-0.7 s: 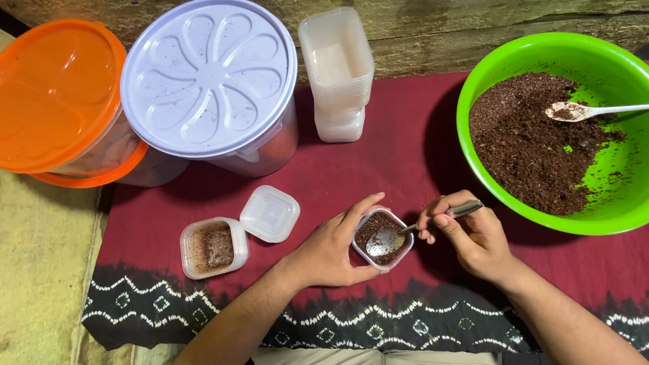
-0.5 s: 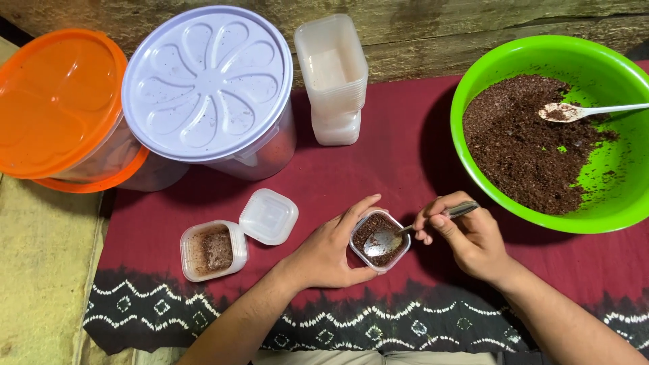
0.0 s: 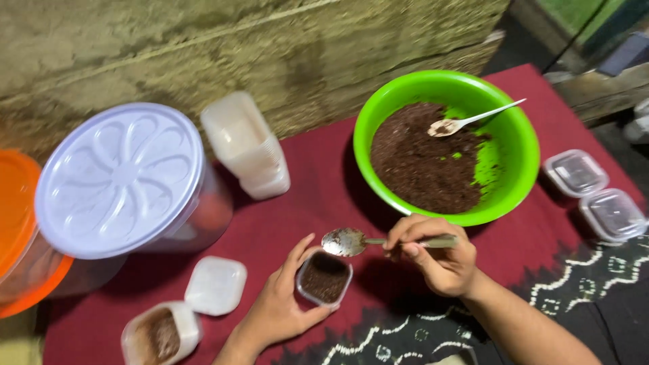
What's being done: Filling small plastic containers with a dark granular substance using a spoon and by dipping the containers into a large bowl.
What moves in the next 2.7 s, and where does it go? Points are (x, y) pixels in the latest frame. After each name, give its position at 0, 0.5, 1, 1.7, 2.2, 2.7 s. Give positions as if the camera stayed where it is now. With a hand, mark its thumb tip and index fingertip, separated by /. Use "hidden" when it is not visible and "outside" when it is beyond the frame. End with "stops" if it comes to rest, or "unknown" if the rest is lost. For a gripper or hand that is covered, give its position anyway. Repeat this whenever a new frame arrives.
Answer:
small clear square container of dark granules: (324, 279) (322, 278) (321, 278) (356, 248) (374, 239) (310, 272)
metal spoon: (383, 241) (492, 161) (490, 181) (526, 158) (420, 229) (335, 260)
left hand: (336, 308)/(310, 235) (335, 308)/(310, 235) (336, 308)/(308, 235) (379, 274)/(330, 204) (399, 266)/(336, 192) (335, 292)/(277, 232)
right hand: (410, 248)/(405, 242) (507, 168)/(501, 157) (494, 167)/(484, 170) (565, 142)/(550, 147) (458, 230)/(448, 229) (365, 288)/(355, 277)

